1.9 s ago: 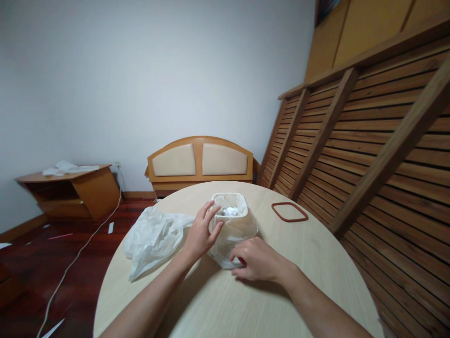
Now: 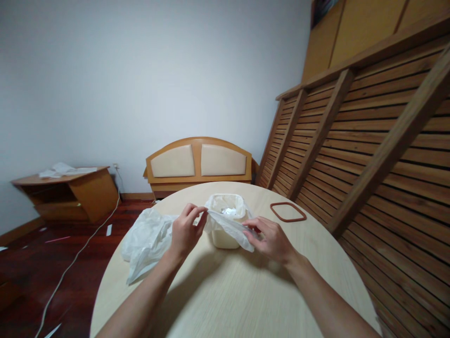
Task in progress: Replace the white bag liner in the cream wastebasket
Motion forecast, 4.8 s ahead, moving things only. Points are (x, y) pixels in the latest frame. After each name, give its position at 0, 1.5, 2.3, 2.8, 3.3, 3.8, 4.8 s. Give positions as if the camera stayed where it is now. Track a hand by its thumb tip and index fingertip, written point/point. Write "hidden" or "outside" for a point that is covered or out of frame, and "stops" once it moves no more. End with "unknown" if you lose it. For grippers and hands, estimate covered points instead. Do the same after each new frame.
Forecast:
white plastic liner bag with trash: (229, 218) (234, 223) (235, 236) (233, 232) stops
left hand: (205, 212)/(207, 211) (215, 227)/(226, 227) (219, 226)/(226, 217) (228, 243)/(241, 240) (232, 246)/(244, 250) (234, 243)/(242, 232) (234, 244)/(238, 245)
right hand: (246, 232)/(243, 227) (252, 221)/(248, 219) (244, 232)/(242, 230) (244, 230)/(240, 225) (246, 230)/(238, 231) (246, 236)/(241, 238) (252, 228)/(243, 227)

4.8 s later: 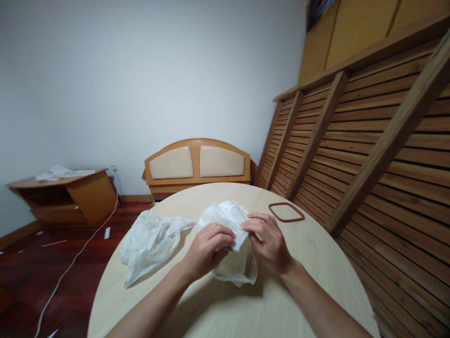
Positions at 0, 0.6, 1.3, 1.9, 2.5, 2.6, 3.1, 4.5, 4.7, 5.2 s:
white plastic liner bag with trash: (229, 235) (227, 229) (228, 227) (228, 225) stops
left hand: (231, 245)/(236, 246) (215, 235)/(224, 235) (226, 237)/(228, 238) (226, 242)/(229, 245) (227, 241)/(233, 240) (227, 243)/(234, 238) (220, 235)/(231, 229) (211, 228)/(221, 223) stops
right hand: (249, 229)/(241, 228) (243, 230)/(238, 224) (243, 232)/(239, 231) (251, 216)/(247, 211) (256, 214)/(252, 213) (259, 214)/(254, 212) (262, 217)/(256, 216) (238, 244)/(234, 247) (229, 252)/(226, 255) (223, 273)/(221, 269)

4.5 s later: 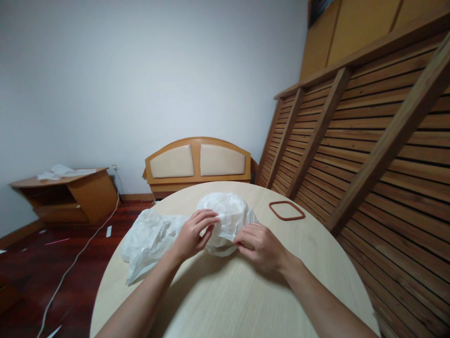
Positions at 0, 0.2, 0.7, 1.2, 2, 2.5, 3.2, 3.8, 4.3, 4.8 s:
white plastic liner bag with trash: (228, 220) (230, 221) (229, 220) (228, 217) (228, 217) (224, 217) (224, 216) (223, 214) (232, 217) (245, 216)
left hand: (212, 226)/(222, 221) (212, 224)/(220, 221) (213, 224)/(219, 222) (217, 234)/(220, 222) (226, 240)/(226, 226) (225, 231)/(226, 232) (223, 229)/(227, 230) (226, 233)/(230, 234) (209, 220)/(211, 207) (223, 235)/(201, 203)
right hand: (238, 242)/(235, 245) (229, 250)/(227, 253) (224, 270)/(222, 267) (242, 238)/(233, 229) (246, 234)/(242, 236) (238, 236)/(235, 228) (237, 234)/(233, 227) (234, 234)/(235, 235) (258, 213)/(256, 212) (279, 201)/(277, 199)

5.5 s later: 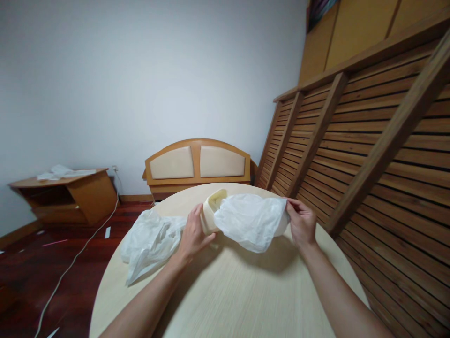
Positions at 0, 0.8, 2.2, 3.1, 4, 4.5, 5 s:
white plastic liner bag with trash: (250, 221) (259, 217) (260, 233) (257, 222) (249, 247) (247, 252) (246, 260)
small cream wastebasket: (214, 212) (213, 213) (225, 219) (216, 216) (209, 211) stops
left hand: (214, 231)/(203, 204) (206, 229)/(205, 205) (213, 238)/(212, 208) (205, 230)/(207, 206) (211, 224)/(194, 203) (229, 246)/(202, 205) (235, 254)/(240, 248)
right hand: (284, 201)/(284, 200) (302, 203)/(303, 203) (243, 240)/(245, 206) (273, 214)/(267, 201) (250, 232)/(240, 223) (250, 239)/(234, 228) (246, 242)/(233, 234)

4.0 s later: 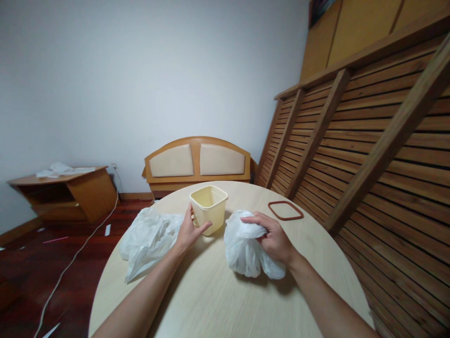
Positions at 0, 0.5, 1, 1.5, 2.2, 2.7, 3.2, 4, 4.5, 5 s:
white plastic liner bag with trash: (248, 245) (246, 250) (246, 258) (233, 240) (239, 248) (228, 250) (221, 246) (219, 243) (215, 244) (220, 245)
left hand: (210, 222)/(194, 201) (229, 244)/(201, 203) (234, 252)/(240, 245) (221, 248)/(220, 239) (235, 268)/(229, 248) (210, 257)/(215, 250) (214, 263)/(213, 243) (216, 252)/(221, 252) (220, 252)/(222, 251) (215, 246)/(218, 249)
right hand: (249, 230)/(240, 221) (249, 237)/(234, 226) (246, 240)/(232, 232) (257, 236)/(236, 229) (234, 278)/(223, 237) (257, 251)/(247, 250) (274, 239)/(264, 241) (275, 233)/(266, 238) (260, 255)/(247, 226) (238, 253)/(227, 248)

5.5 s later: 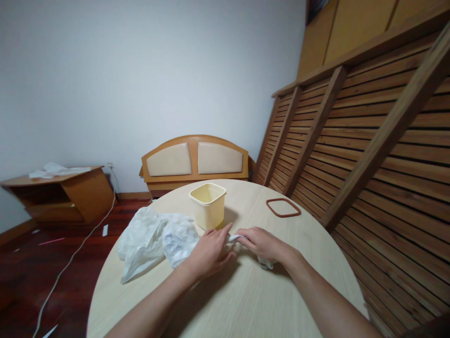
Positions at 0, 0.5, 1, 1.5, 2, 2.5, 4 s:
white plastic liner bag with trash: (197, 242) (201, 240) (204, 244) (200, 246) (202, 246) (203, 245) (206, 247)
left hand: (230, 252)/(232, 229) (230, 228)/(234, 225) (220, 219)/(227, 216) (221, 241)/(226, 215) (224, 249)/(231, 219) (220, 245)/(228, 235) (227, 232)/(228, 217)
right hand: (237, 239)/(238, 247) (245, 224)/(241, 229) (235, 231)/(235, 230) (237, 243)/(223, 239) (235, 244)/(225, 233) (239, 245)/(230, 237) (229, 238)/(227, 221)

